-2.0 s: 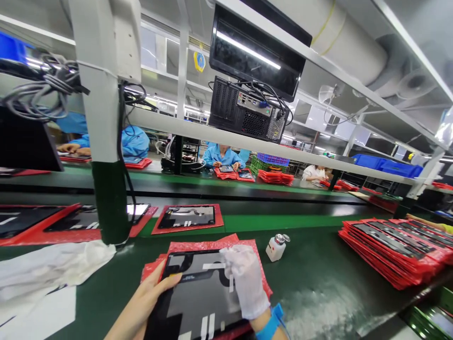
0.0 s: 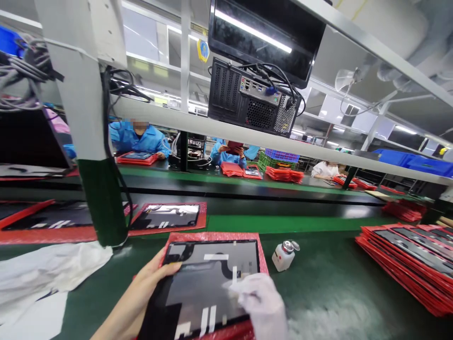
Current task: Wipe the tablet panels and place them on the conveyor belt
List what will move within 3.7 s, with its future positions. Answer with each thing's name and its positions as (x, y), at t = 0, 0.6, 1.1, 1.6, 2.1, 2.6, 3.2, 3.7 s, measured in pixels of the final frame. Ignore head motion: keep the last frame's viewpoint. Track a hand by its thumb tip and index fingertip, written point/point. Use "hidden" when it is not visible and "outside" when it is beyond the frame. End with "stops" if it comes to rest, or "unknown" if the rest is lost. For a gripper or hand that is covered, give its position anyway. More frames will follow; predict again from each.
black tablet panel: (204, 288) (141, 270) stops
black tablet panel: hidden (209, 277) (200, 293) (216, 292) (212, 297) (212, 303) (187, 338) (191, 326)
red bubble-wrap sleeve: (212, 237) (142, 293) stops
red bubble-wrap sleeve: hidden (217, 245) (217, 245) (165, 316) (172, 270) (185, 264) (198, 257) (204, 253)
small white wiping cloth: (235, 288) (250, 263) (237, 251) (245, 283) (234, 249) (240, 298) (195, 287) (239, 310)
left hand: (188, 262)/(184, 240) (211, 192)/(209, 190) (139, 296)/(138, 299) (170, 268)/(166, 276) (177, 278)/(181, 263) unknown
right hand: (248, 288)/(238, 291) (251, 266)/(243, 265) (231, 245)/(234, 254) (242, 282)/(239, 286) (229, 247)/(234, 253) (250, 309)/(231, 289) (205, 292)/(192, 302) (242, 308)/(237, 290)

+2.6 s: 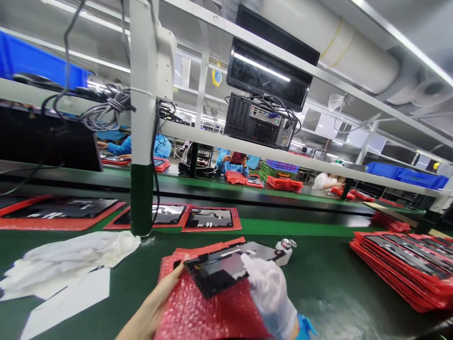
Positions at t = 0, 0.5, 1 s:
black tablet panel: (230, 264) (210, 294) (210, 289)
red bubble-wrap sleeve: (202, 248) (213, 243) (217, 241)
small white wiping cloth: (249, 263) (213, 262) (244, 289)
right hand: (255, 273)/(243, 255) (220, 266)/(211, 272) (247, 287)/(242, 274)

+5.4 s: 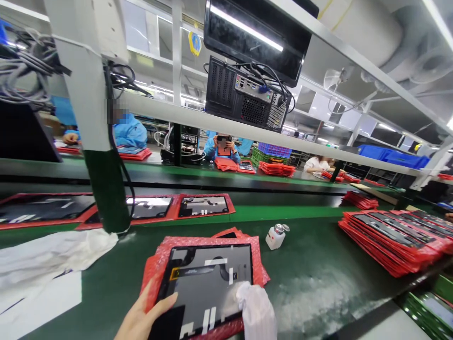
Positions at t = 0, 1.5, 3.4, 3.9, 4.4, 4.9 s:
black tablet panel: hidden (245, 202) (219, 212) stops
black tablet panel: hidden (220, 256) (212, 264) (204, 287) (202, 285) (206, 287)
red bubble-wrap sleeve: hidden (247, 213) (219, 222) stops
red bubble-wrap sleeve: hidden (247, 248) (194, 310) (194, 245) (207, 238) (209, 238)
small white wiping cloth: (242, 293) (257, 255) (231, 229) (228, 297) (241, 246) (221, 270)
right hand: (243, 288)/(233, 294) (255, 254)/(251, 258) (227, 218)/(231, 219) (229, 294)/(216, 285) (243, 242)/(235, 247) (216, 275)/(215, 268)

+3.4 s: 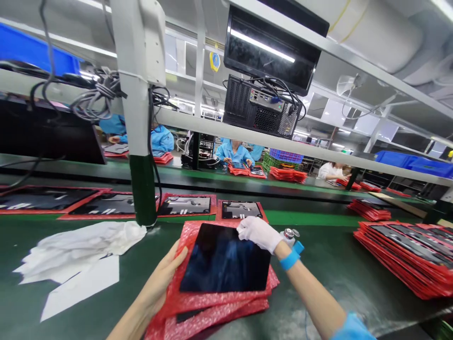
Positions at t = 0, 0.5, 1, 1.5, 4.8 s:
black tablet panel: (226, 259) (219, 279) (217, 278) (220, 280) (247, 207)
red bubble-wrap sleeve: (209, 300) (210, 241) (222, 236) (223, 236) (249, 217)
small white wiping cloth: (243, 229) (240, 290) (252, 246) (234, 267) (243, 269)
left hand: (193, 246)/(191, 234) (201, 258)/(199, 245) (199, 258)/(194, 243) (205, 257)/(200, 243) (184, 252)/(182, 253)
right hand: (240, 218)/(244, 219) (241, 289)/(229, 278) (254, 242)/(247, 246) (229, 271)/(228, 264) (250, 280)/(240, 262)

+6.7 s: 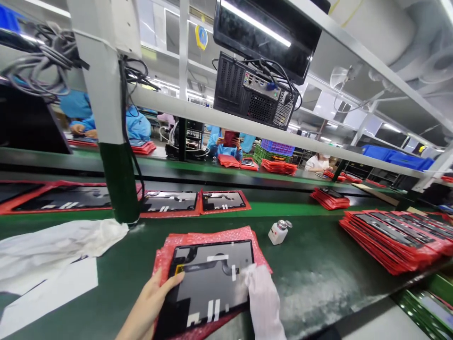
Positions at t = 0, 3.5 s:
black tablet panel: (207, 285) (240, 200)
red bubble-wrap sleeve: (209, 237) (241, 210)
left hand: (188, 270)/(185, 255) (209, 243)/(207, 241)

